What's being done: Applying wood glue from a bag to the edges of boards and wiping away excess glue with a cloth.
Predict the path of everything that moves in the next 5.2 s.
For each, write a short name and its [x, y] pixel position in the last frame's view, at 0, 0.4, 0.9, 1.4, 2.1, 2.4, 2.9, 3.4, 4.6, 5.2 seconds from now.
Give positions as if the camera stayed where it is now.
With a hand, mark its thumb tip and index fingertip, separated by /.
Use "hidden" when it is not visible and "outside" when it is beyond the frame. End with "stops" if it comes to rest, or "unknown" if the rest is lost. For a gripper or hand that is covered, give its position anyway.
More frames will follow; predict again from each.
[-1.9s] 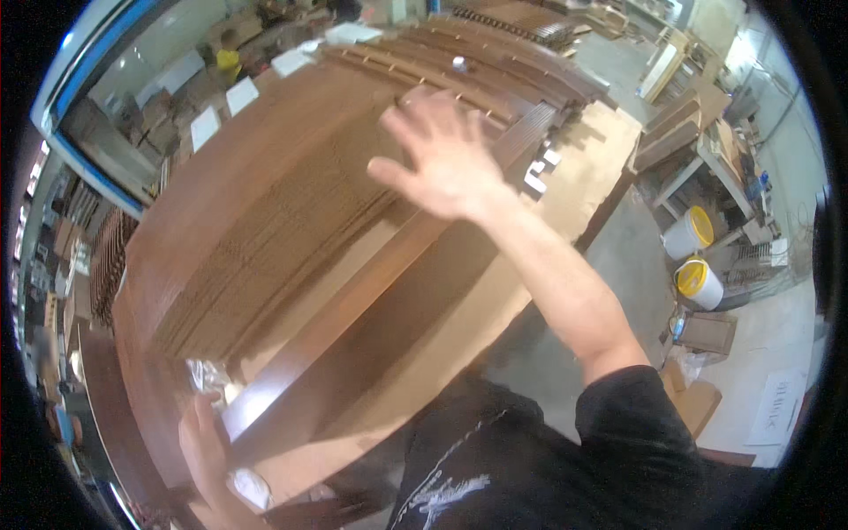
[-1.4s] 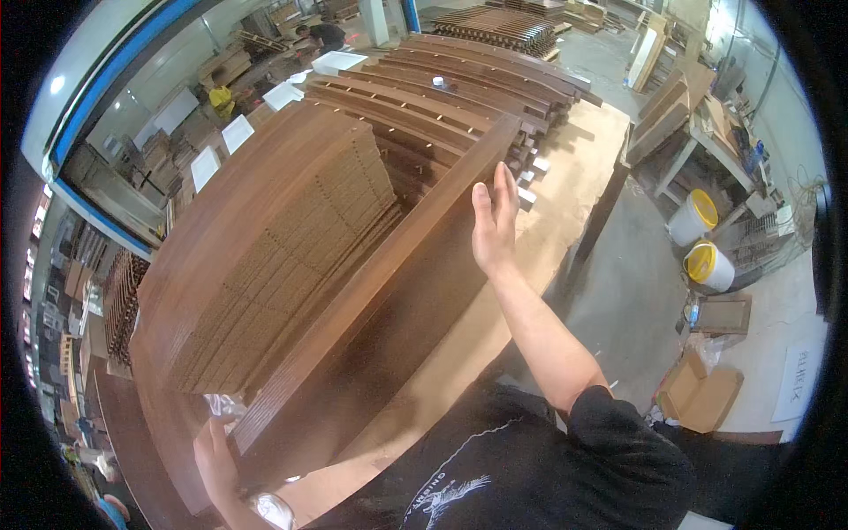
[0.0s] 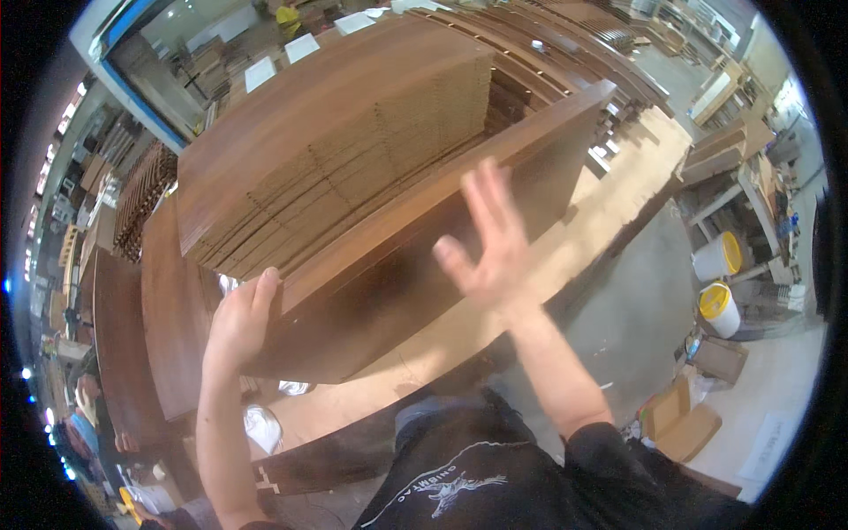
brown wooden board with edge trim: [431, 258] [375, 310] [370, 309] [363, 316] [354, 313] [367, 313] [371, 315] [361, 343] [342, 352] [429, 376]
left hand: [270, 272]/[275, 292] [303, 297]/[320, 300] [297, 299]/[313, 310] [300, 293]/[318, 306] [300, 298]/[314, 301] [310, 321]/[310, 279] [266, 348]/[246, 299] [275, 372]/[249, 332] [239, 385]/[221, 332] [347, 440]/[345, 427]
right hand: [444, 242]/[468, 185] [403, 334]/[414, 297] [290, 374]/[333, 326] [272, 402]/[286, 363] [453, 371]/[471, 367] [443, 381]/[448, 371] [461, 373]/[455, 369] [88, 370]/[109, 142] [347, 385]/[339, 350] [634, 264]/[623, 240]

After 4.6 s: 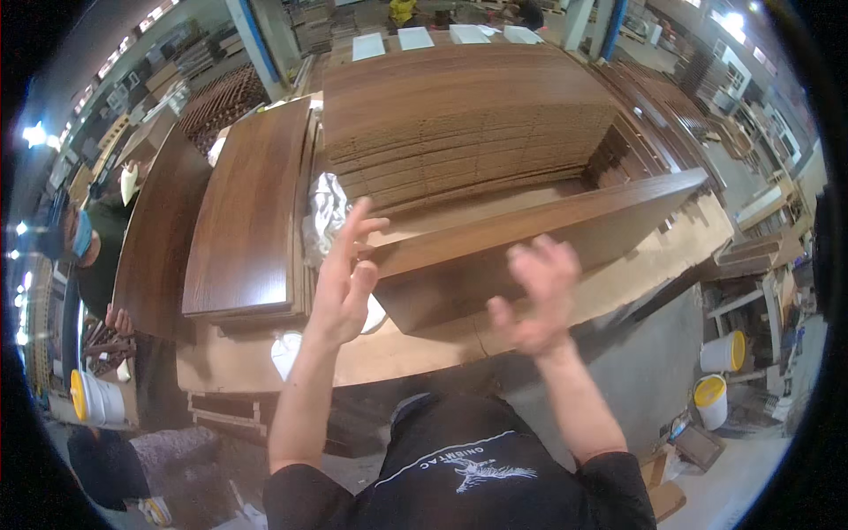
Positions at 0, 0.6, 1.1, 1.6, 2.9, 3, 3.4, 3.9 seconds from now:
brown wooden board with edge trim: [510, 262] [534, 326] [560, 301] [541, 293] [526, 276] stops
crumpled white cloth: [327, 212] [327, 212] [327, 212] [327, 212] [327, 212] [329, 201] [293, 161] [452, 243]
left hand: [387, 266]/[376, 213] [425, 377]/[431, 361] [427, 316]/[443, 302] [423, 354]/[425, 353] [364, 243]/[356, 229] [342, 228]/[328, 213] [262, 153]/[268, 147] [417, 253]/[427, 227]
right hand: [493, 299]/[513, 257] [690, 281]/[682, 268] [643, 351]/[630, 345] [585, 359]/[567, 365] [502, 372]/[503, 356] [494, 368]/[496, 353] [485, 347]/[487, 325] [505, 244]/[496, 242]

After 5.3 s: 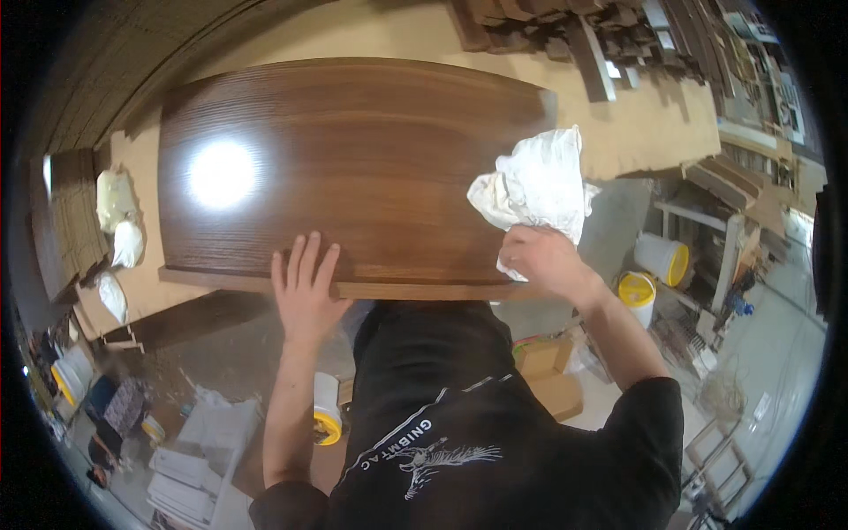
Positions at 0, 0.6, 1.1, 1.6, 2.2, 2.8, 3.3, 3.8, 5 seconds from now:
brown wooden board with edge trim: [355, 179] [372, 171] [361, 164] [344, 176] [270, 160] [286, 156] [286, 156] [313, 163] [398, 172]
crumpled white cloth: [537, 188] [552, 195] [552, 194] [608, 184] [283, 167] [249, 160] [89, 205] [84, 160] [84, 160]
left hand: [347, 294]/[336, 248] [346, 286]/[338, 248] [346, 283]/[336, 246] [264, 276]/[221, 242] [210, 271]/[165, 251] [204, 268]/[164, 248] [77, 221]/[51, 226] [183, 232]/[167, 202] [237, 514]/[137, 401]
right hand: [513, 265]/[509, 260] [521, 268]/[528, 266] [514, 268]/[520, 266] [574, 215]/[583, 206] [225, 249]/[222, 244] [246, 191]/[236, 165] [160, 293]/[146, 246] [400, 273]/[381, 254] [450, 237]/[394, 199]

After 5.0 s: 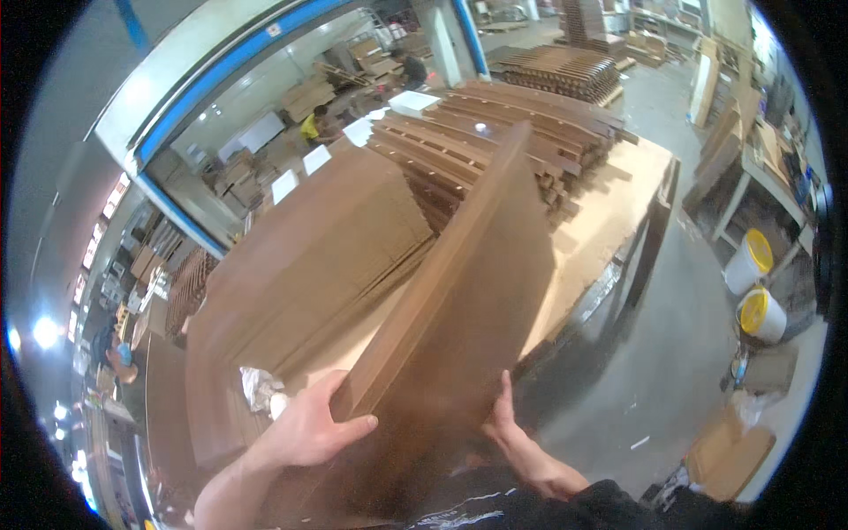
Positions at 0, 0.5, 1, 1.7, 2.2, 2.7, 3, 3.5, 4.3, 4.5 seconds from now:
brown wooden board with edge trim: [450, 338] [402, 217] [392, 348] [367, 355] [322, 360] [298, 362] [307, 362] [307, 362] [314, 369] [309, 369]
plastic bag of cream glue: [280, 404] [280, 404] [280, 404] [285, 408] [288, 408] [270, 414] [252, 417] [311, 382] [243, 320] [242, 324]
left hand: [371, 424]/[349, 379] [331, 368]/[340, 339] [378, 398]/[389, 397] [298, 424]/[278, 417] [295, 426]/[284, 422] [258, 418]/[258, 418] [241, 430]/[240, 427] [246, 378]/[230, 363] [285, 371]/[273, 364] [283, 372]/[272, 364]
right hand: [507, 369]/[474, 370] [604, 222]/[613, 196] [411, 321]/[425, 295] [362, 338]/[368, 313] [318, 354]/[302, 325] [295, 369]/[290, 346] [295, 434]/[301, 413] [320, 368]/[299, 340] [211, 325]/[239, 285] [213, 330]/[237, 294]

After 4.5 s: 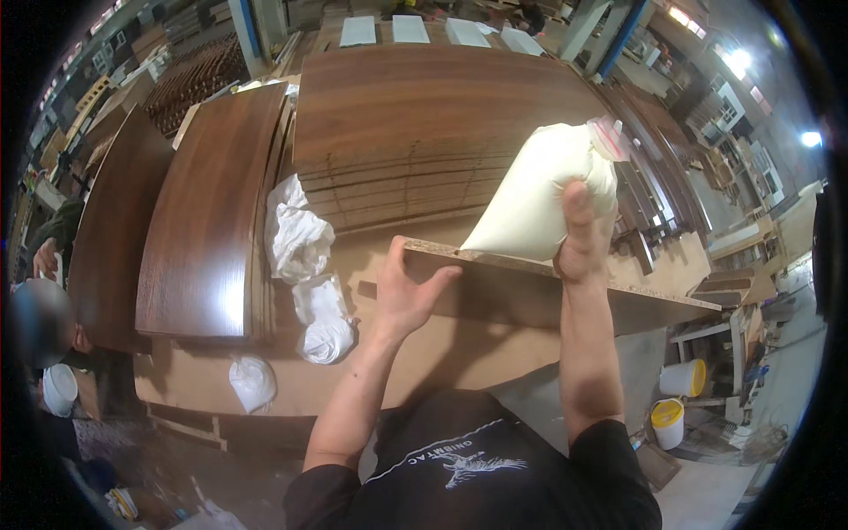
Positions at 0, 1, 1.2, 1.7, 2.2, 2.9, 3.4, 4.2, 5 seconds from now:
plastic bag of cream glue: [546, 193] [537, 195] [539, 195] [540, 198] [667, 230] [614, 213] [613, 212] [608, 213] [688, 233]
left hand: [453, 267]/[427, 244] [450, 266]/[428, 247] [452, 268]/[429, 247] [454, 265]/[426, 244] [408, 255]/[387, 228] [402, 252]/[367, 220] [405, 252]/[373, 218] [405, 251]/[373, 220] [396, 248]/[361, 220]
right hand: [577, 189]/[559, 146] [548, 194]/[550, 147] [554, 196]/[553, 148] [540, 201]/[555, 146] [721, 236]/[677, 181] [632, 219]/[625, 164] [633, 217]/[621, 171] [626, 217]/[615, 170] [734, 242]/[705, 194]

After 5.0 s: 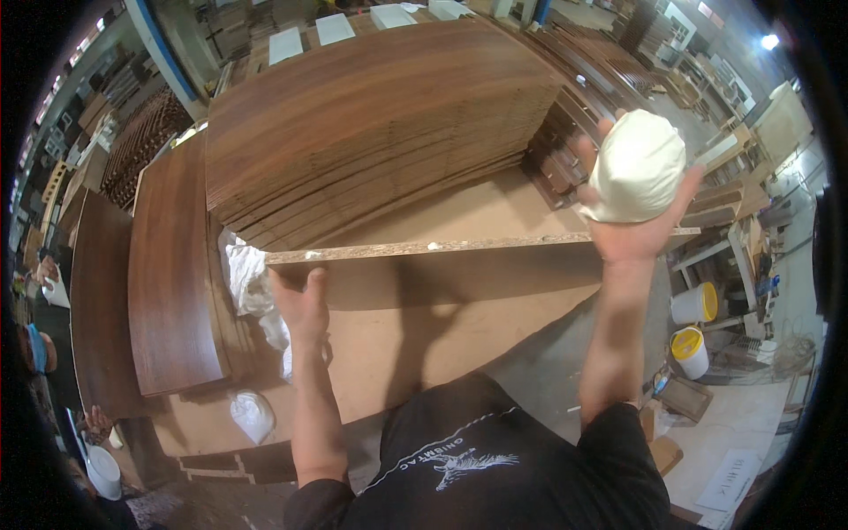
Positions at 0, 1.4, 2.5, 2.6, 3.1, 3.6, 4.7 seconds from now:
brown wooden board with edge trim: [457, 273] [476, 276] [475, 275] [477, 275] [499, 275] [496, 276] [491, 278]
plastic bag of cream glue: [636, 167] [616, 180] [614, 181] [615, 182] [692, 186] [676, 202] [673, 198]
left hand: [318, 265]/[286, 245] [297, 273]/[273, 256] [295, 271]/[273, 255] [294, 271]/[273, 255] [281, 271]/[252, 255] [281, 272]/[243, 251] [268, 270]/[247, 253]
right hand: [698, 165]/[646, 116] [646, 189]/[617, 139] [637, 187]/[617, 139] [636, 188]/[616, 143] [733, 196]/[695, 148] [708, 206]/[680, 172] [698, 202]/[673, 167]

